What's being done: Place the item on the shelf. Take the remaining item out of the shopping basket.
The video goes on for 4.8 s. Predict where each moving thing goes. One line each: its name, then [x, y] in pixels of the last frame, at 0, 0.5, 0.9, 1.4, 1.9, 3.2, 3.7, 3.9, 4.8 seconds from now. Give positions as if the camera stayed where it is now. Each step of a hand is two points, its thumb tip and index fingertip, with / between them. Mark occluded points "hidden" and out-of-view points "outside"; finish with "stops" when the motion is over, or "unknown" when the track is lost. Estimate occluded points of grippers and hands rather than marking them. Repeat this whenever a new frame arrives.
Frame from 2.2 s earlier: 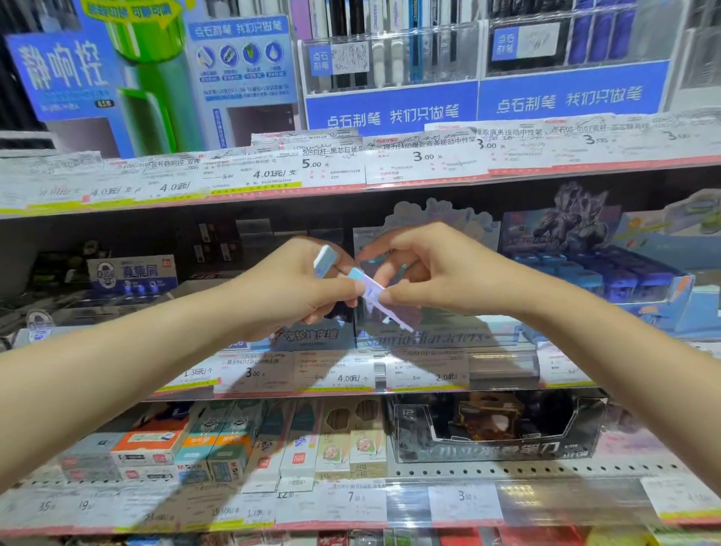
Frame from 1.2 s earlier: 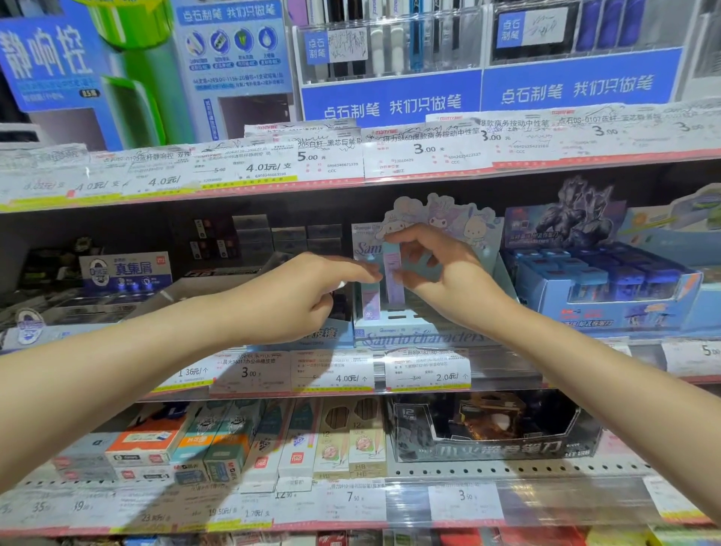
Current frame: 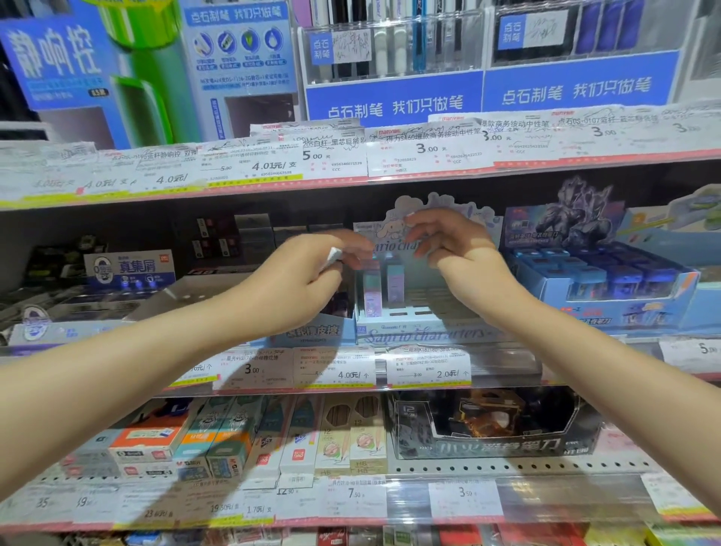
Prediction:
blue lead case with pink cap: [331, 259] [327, 297] [361, 271] [397, 268] [394, 269] [398, 288] [403, 291] [403, 291] hidden
left hand: [337, 263]/[376, 250] [367, 208]/[385, 296] [349, 283]/[347, 267] [361, 289]/[363, 252] [328, 320]/[377, 275] [344, 309]/[381, 275] [398, 355]/[387, 342] [396, 468]/[381, 456] outside
right hand: [432, 254]/[402, 226] [347, 274]/[345, 262] [385, 275]/[393, 268] [396, 271]/[373, 232] [388, 277]/[379, 237] [424, 278]/[380, 252] [473, 321]/[457, 304] [479, 430]/[468, 424] outside

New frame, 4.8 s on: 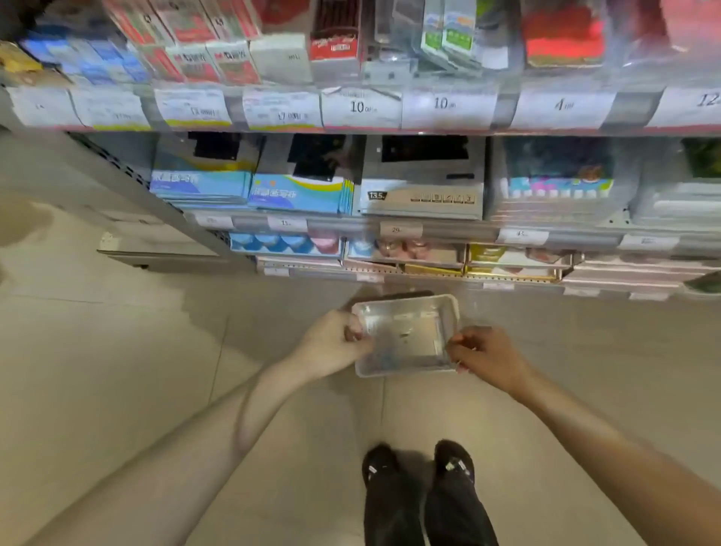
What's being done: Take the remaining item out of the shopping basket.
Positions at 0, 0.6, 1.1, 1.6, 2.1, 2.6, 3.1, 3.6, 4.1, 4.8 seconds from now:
pink lead case: hidden hidden [425, 337] [425, 337] [417, 343] [416, 343] [413, 340] [414, 338] [414, 337] [408, 333]
blue lead case with white barcode back: hidden hidden hidden hidden [405, 366] [407, 364] [406, 358] [405, 341] [400, 340] [390, 317]
left hand: [371, 341]/[361, 353] [384, 355]/[386, 350] [392, 365]/[389, 351] [390, 359]/[387, 360] [391, 356]/[395, 350] [398, 353]/[399, 349] [394, 352]/[398, 349] [401, 344]/[397, 349] [398, 344]/[395, 349] [396, 325]/[401, 325]
right hand: [450, 347]/[446, 357] [434, 347]/[431, 347] [428, 358]/[433, 348] [426, 358]/[420, 343] [426, 357]/[424, 353] [418, 352]/[415, 347] [425, 347]/[418, 336] [419, 344]/[424, 337] [425, 343]/[426, 332] [410, 334]/[414, 334]

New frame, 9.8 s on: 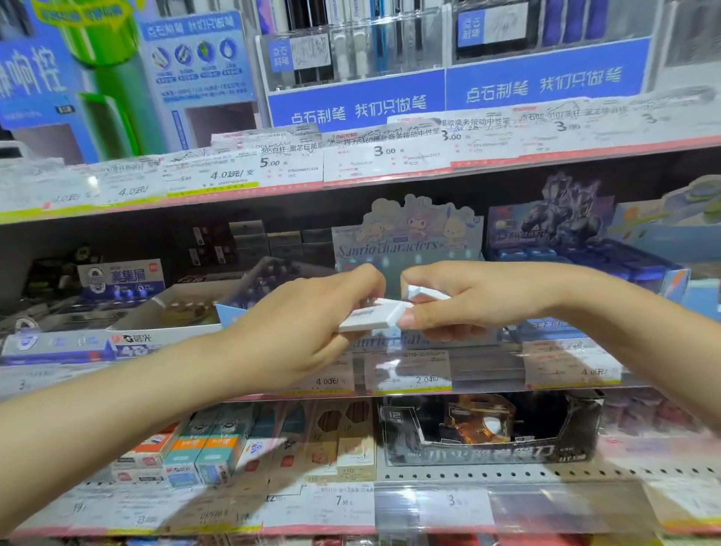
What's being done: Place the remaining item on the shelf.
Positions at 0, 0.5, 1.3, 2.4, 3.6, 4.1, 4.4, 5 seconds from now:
pink lead case with lavender cap: [389, 312] [400, 270] [401, 266] [397, 276] hidden hidden hidden hidden
pink lead case: [419, 295] [445, 247] [420, 239] [408, 262] [399, 276] [396, 241] [404, 261] [396, 271]
blue lead case with pink cap: [433, 295] [458, 242] [425, 244] [412, 257] hidden [442, 214] [425, 233] [414, 242]
blue lead case with white barcode back: [363, 321] [369, 304] [359, 320] [360, 318] [341, 237] [356, 258] [366, 301] [360, 312]
left hand: [368, 319]/[377, 307] [390, 309]/[364, 325] [323, 313]/[379, 268] [329, 312]/[383, 269] [370, 251]/[354, 284] [368, 266]/[352, 294] [338, 303]/[381, 259] [329, 310]/[385, 265]
right hand: [392, 323]/[419, 319] [406, 261]/[399, 273] [403, 248]/[401, 235] [410, 264]/[409, 274] [392, 250]/[388, 283] [403, 221]/[395, 204] [402, 247]/[397, 227] [390, 251]/[385, 238]

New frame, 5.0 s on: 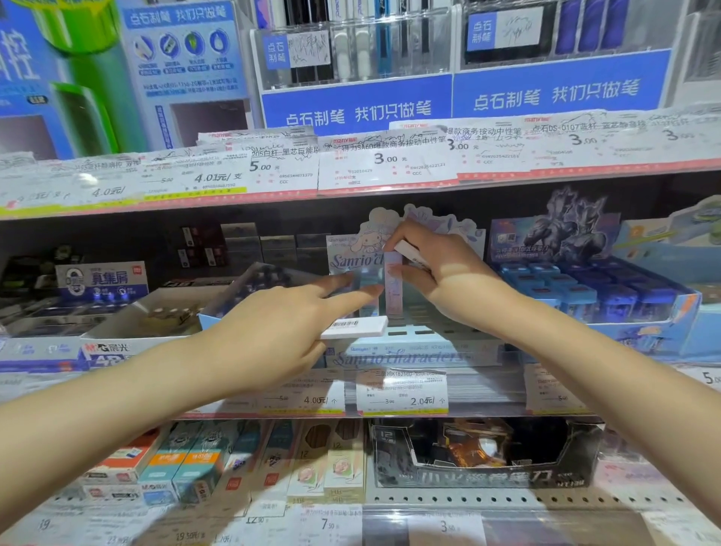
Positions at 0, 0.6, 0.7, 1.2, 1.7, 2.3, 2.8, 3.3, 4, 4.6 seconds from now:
pink lead case: [393, 284] [392, 296] [392, 297] [393, 296] [394, 301] [396, 307] hidden hidden hidden hidden
blue lead case with pink cap: [412, 254] [407, 263] [406, 260] [415, 263] [417, 308] [397, 281] [406, 284] [401, 288] [395, 303] [398, 311]
blue lead case with white barcode back: [354, 328] [355, 326] [354, 325] [356, 313] [379, 276] [378, 343] [355, 335] [355, 323] [354, 317] [371, 286]
left hand: [321, 324]/[381, 278] [321, 323]/[382, 281] [320, 324]/[383, 281] [326, 315]/[382, 281] [408, 292]/[396, 301] [380, 293]/[350, 296] [308, 346]/[367, 296] [329, 324]/[386, 283] [324, 324]/[387, 291] [379, 345]/[390, 371]
right hand: [387, 263]/[382, 249] [394, 266]/[388, 269] [394, 263]/[385, 268] [403, 280]/[414, 289] [429, 314]/[408, 326] [399, 265]/[399, 254] [404, 271]/[407, 251] [398, 275]/[392, 255] [409, 273]/[380, 277] [378, 285]/[361, 257]

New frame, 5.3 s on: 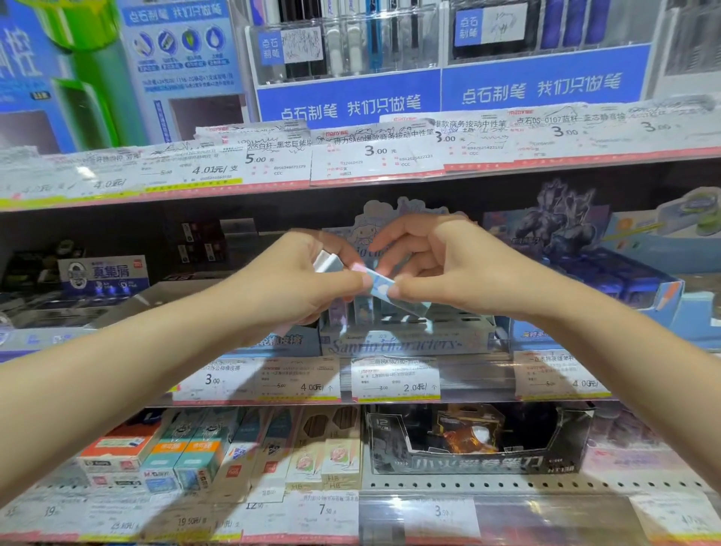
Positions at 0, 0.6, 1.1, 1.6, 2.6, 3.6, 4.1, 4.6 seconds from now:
blue lead case with pink cap: hidden hidden hidden [330, 302] [378, 273] [384, 287] [390, 297] [390, 301]
pastel lead case with white back: hidden hidden hidden [311, 314] [302, 281] hidden hidden hidden
left hand: [374, 275]/[368, 279] [318, 297]/[377, 267] [321, 297]/[378, 269] [336, 315]/[367, 286] [359, 278]/[354, 289] [309, 289]/[373, 270] [306, 287]/[371, 274] [307, 285]/[373, 277]
right hand: [381, 290]/[367, 253] [381, 281]/[368, 255] [406, 285]/[377, 280] [392, 259]/[369, 241] [398, 270]/[412, 260] [383, 291]/[378, 257] [416, 279]/[386, 271] [425, 273]/[382, 278]

